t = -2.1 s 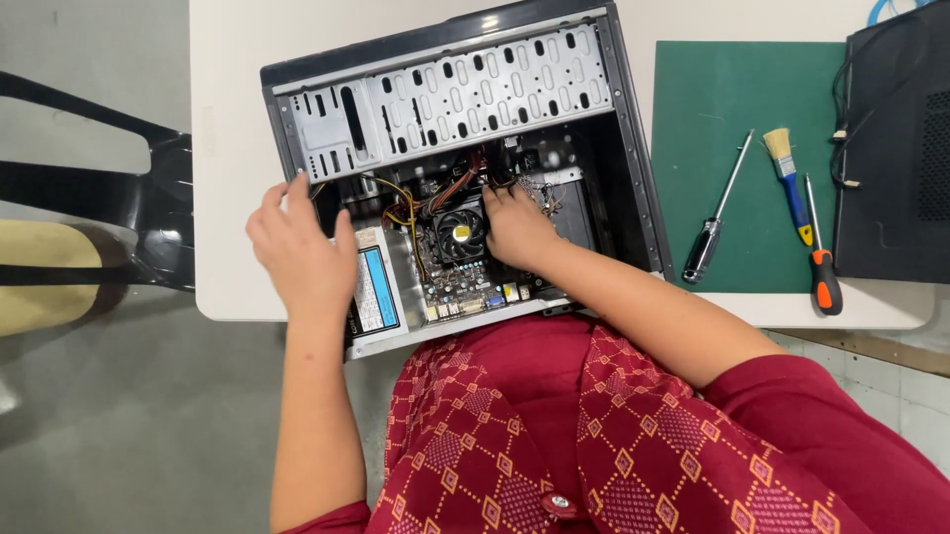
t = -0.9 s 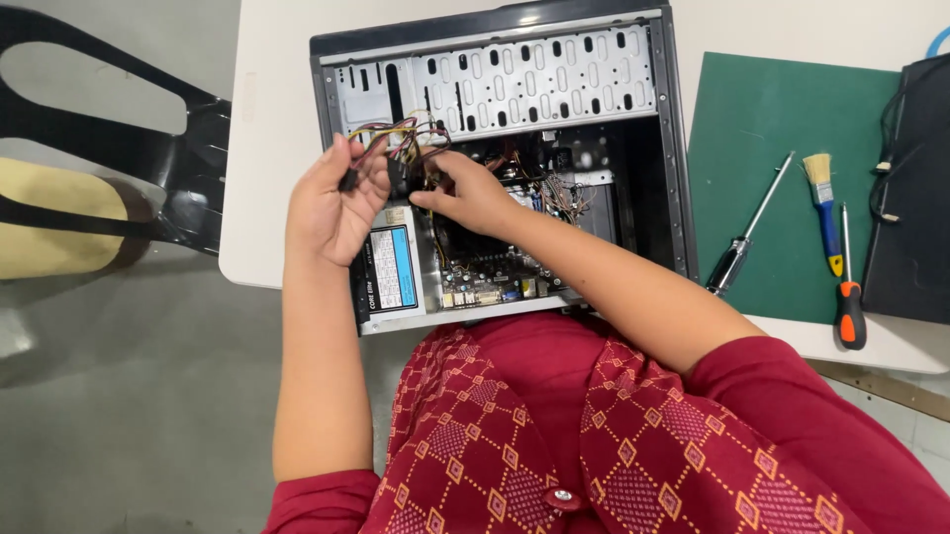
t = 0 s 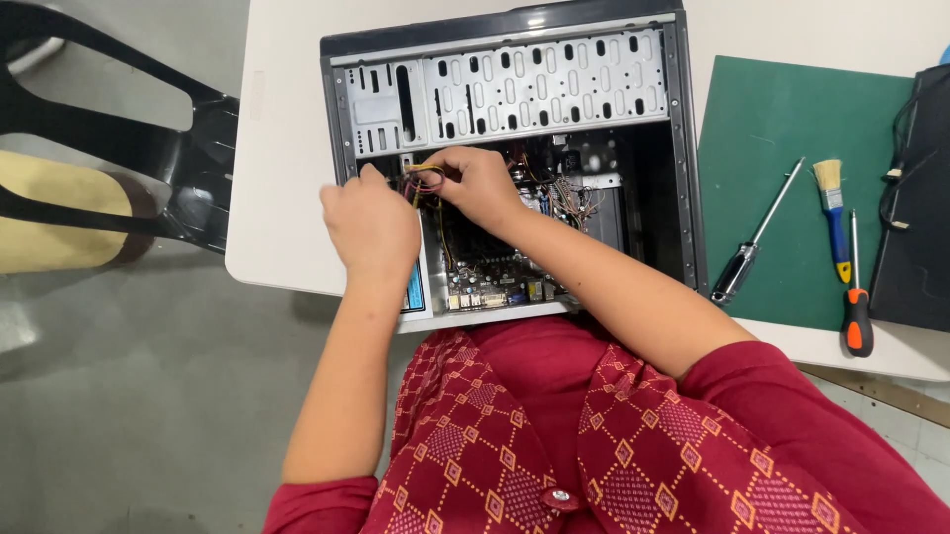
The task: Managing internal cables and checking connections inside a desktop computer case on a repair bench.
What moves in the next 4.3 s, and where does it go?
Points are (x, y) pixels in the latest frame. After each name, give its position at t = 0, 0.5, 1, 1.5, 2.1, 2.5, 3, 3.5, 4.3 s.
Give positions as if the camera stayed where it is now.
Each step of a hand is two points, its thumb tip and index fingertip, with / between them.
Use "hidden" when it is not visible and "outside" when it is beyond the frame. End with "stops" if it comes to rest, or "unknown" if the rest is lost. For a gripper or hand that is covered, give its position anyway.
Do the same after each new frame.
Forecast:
multicolored power cable bundle: (420, 178) (409, 166) (430, 193) (428, 198) (433, 205) (431, 206) (432, 212) (437, 205) (448, 201)
left hand: (377, 189)/(370, 179) (431, 168)/(416, 175) (406, 196)/(407, 193) (408, 203)/(409, 198) (395, 212)/(394, 207) (401, 214)/(400, 212) (411, 206)/(406, 202) (413, 200)/(413, 191) (440, 228)/(429, 204)
right hand: (421, 173)/(420, 163) (429, 200)/(415, 177) (481, 197)/(464, 176) (510, 207)/(498, 196) (506, 215)/(496, 208) (507, 214)/(497, 209) (509, 218)/(500, 212) (543, 208)/(532, 198) (687, 161)/(667, 153)

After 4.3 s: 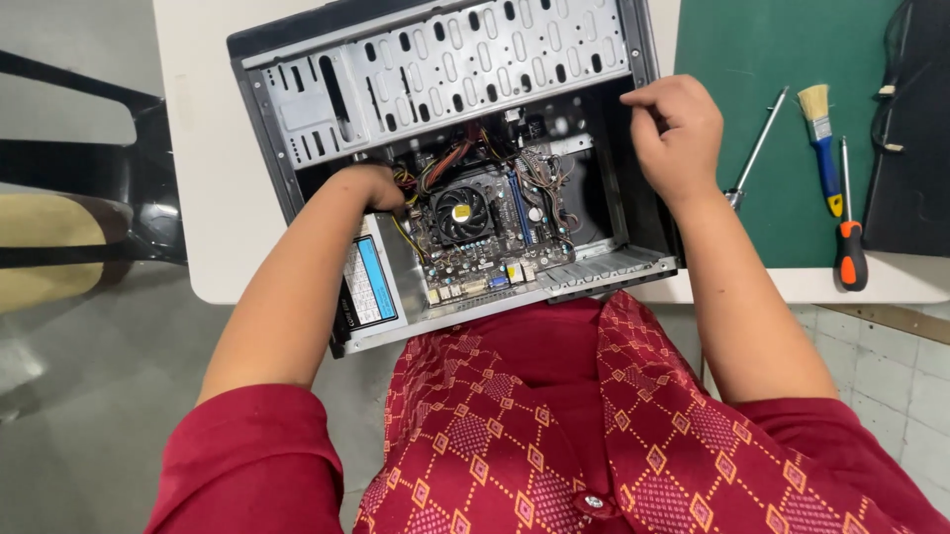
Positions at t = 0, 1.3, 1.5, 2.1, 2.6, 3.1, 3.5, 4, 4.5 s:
multicolored power cable bundle: (405, 181) (398, 181) (399, 178) (400, 178) (369, 186) stops
left hand: (400, 212)/(387, 187) (406, 216)/(377, 196) (404, 217)/(381, 205) (418, 216)/(376, 176) (309, 173)/(322, 183) (336, 165)/(342, 161) (349, 152)/(356, 148) (357, 161)/(370, 154) (455, 178)/(459, 176)
right hand: (648, 108)/(625, 103) (648, 107)/(629, 103) (649, 109)/(628, 103) (652, 110)/(629, 105) (643, 110)/(625, 104) (638, 97)/(622, 96) (645, 101)/(629, 96) (645, 110)/(628, 100) (557, 171)/(558, 153)

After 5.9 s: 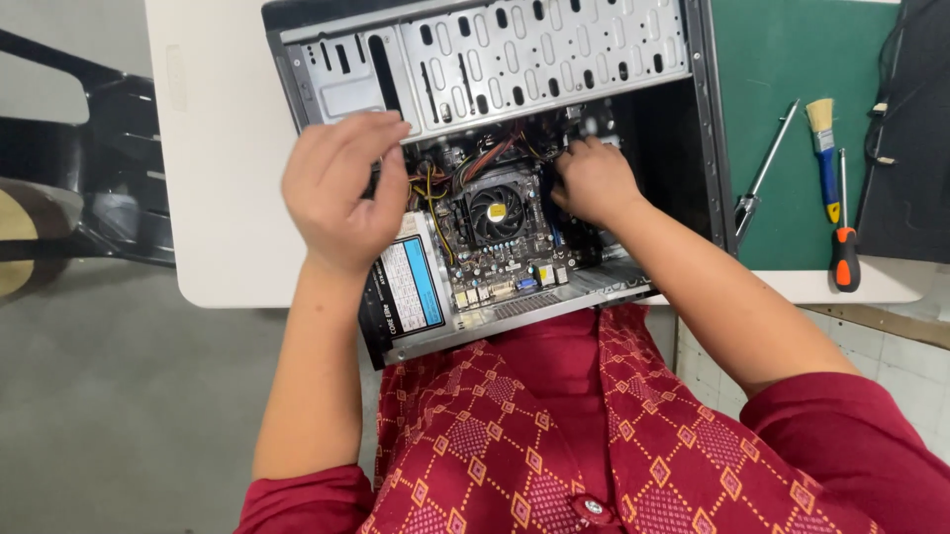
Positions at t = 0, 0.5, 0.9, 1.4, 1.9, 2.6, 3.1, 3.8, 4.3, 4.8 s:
multicolored power cable bundle: (425, 184) (432, 185) (432, 179) (422, 183) (401, 173) (337, 225) (340, 184) stops
black SATA cable: (882, 92) (882, 92) (882, 92) (882, 92) (882, 92) (882, 92) (882, 92) (882, 92) (882, 92) outside
left hand: (400, 142)/(414, 129) (406, 209)/(416, 211) (419, 192)/(405, 182) (403, 184)/(395, 187) (376, 174)/(386, 167) (300, 256)/(296, 239) (290, 236)/(258, 192) (461, 216)/(455, 189) (646, 264)/(619, 249) (659, 283)/(630, 291)
right hand: (553, 190)/(568, 171) (518, 198)/(538, 187) (504, 209)/(513, 203) (474, 205)/(468, 194) (436, 193)/(437, 167) (444, 192)/(434, 172) (444, 199)/(432, 165) (720, 119)/(712, 110) (888, 101)/(927, 85) (835, 45)/(851, 40)

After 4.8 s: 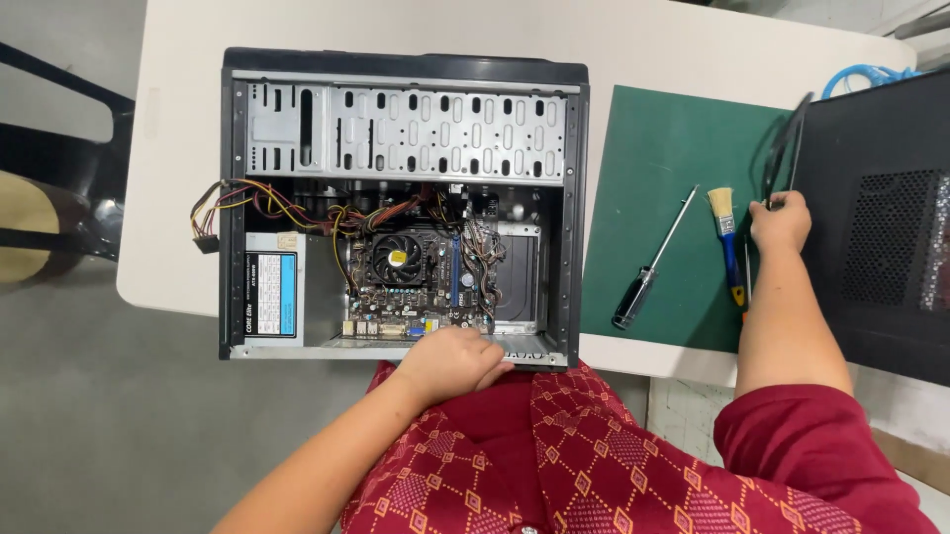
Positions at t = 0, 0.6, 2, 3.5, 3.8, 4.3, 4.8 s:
black SATA cable: (778, 148) (648, 169) (634, 181) (661, 200) (651, 183) (718, 147) (732, 181)
blue and yellow paintbrush: (727, 243) (727, 243) (739, 301) (805, 322) (800, 330) (826, 326) (821, 357)
left hand: (508, 364)/(483, 365) (650, 307)/(643, 267) (656, 284)/(650, 283) (675, 274)/(692, 270) (677, 257)/(697, 252) (696, 260)/(707, 270) (697, 273)/(685, 311)
right hand: (756, 201)/(770, 201) (609, 318)/(615, 308) (797, 285)/(793, 295) (779, 315)/(765, 306) (773, 328)/(761, 324) (816, 325)/(799, 298) (807, 358)/(791, 345)

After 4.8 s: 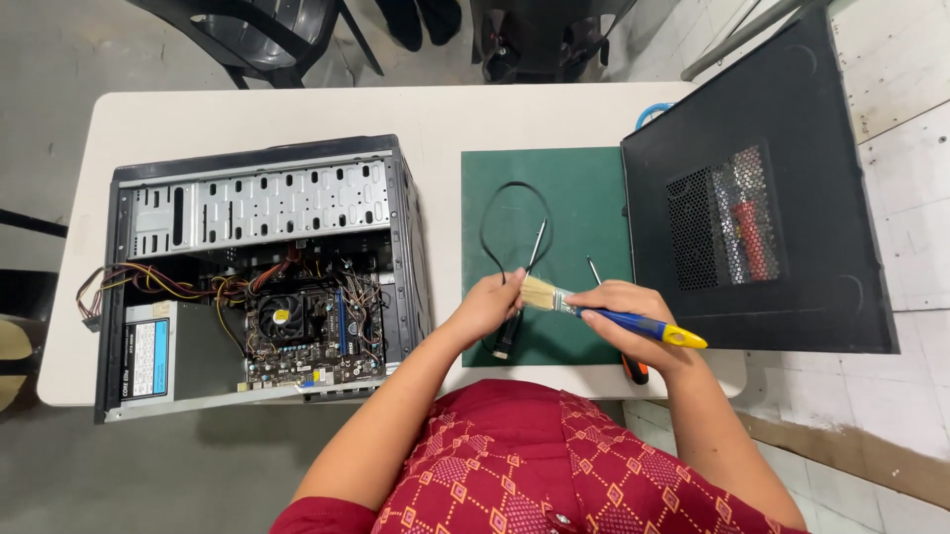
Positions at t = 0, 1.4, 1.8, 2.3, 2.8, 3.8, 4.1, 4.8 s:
black SATA cable: (515, 185) (588, 214) (490, 177) (469, 159) (403, 156) (397, 248) (399, 243) (379, 257)
blue and yellow paintbrush: (609, 313) (630, 287) (590, 320) (570, 277) stops
left hand: (522, 269)/(522, 305) (538, 291)/(530, 314) (511, 259)/(535, 273) (515, 266)/(532, 270) (441, 282)/(464, 262) (399, 224)/(404, 237) (409, 215)/(412, 226) (387, 245)/(384, 242)
right hand: (583, 312)/(567, 303) (607, 278)/(597, 269) (569, 315)/(557, 305) (598, 298)/(578, 266) (453, 357)/(463, 358) (354, 273)/(376, 273) (362, 277)/(381, 276) (358, 289)/(371, 294)

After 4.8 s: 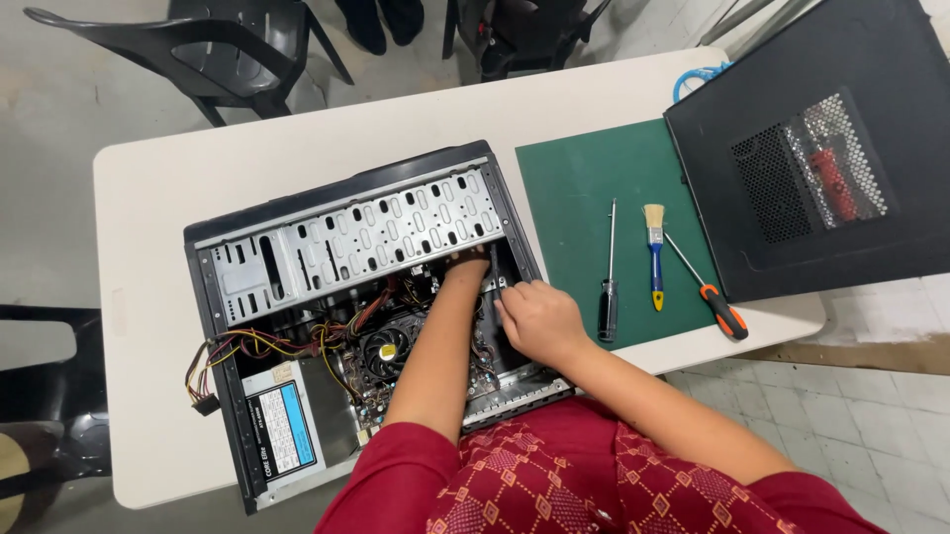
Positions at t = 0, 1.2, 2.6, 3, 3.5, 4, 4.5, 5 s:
black SATA cable: (494, 267) (488, 275) (489, 265) (447, 293) (434, 297) stops
left hand: (488, 254)/(477, 252) (500, 266)/(487, 263) (482, 284)/(486, 281) (444, 302)/(443, 297) (443, 306)/(422, 294) (441, 316)/(410, 282) (435, 308)/(413, 281) (431, 307)/(413, 283)
right hand: (502, 303)/(512, 306) (502, 303)/(511, 311) (515, 264)/(513, 250) (458, 283)/(456, 280) (444, 293)/(451, 294) stops

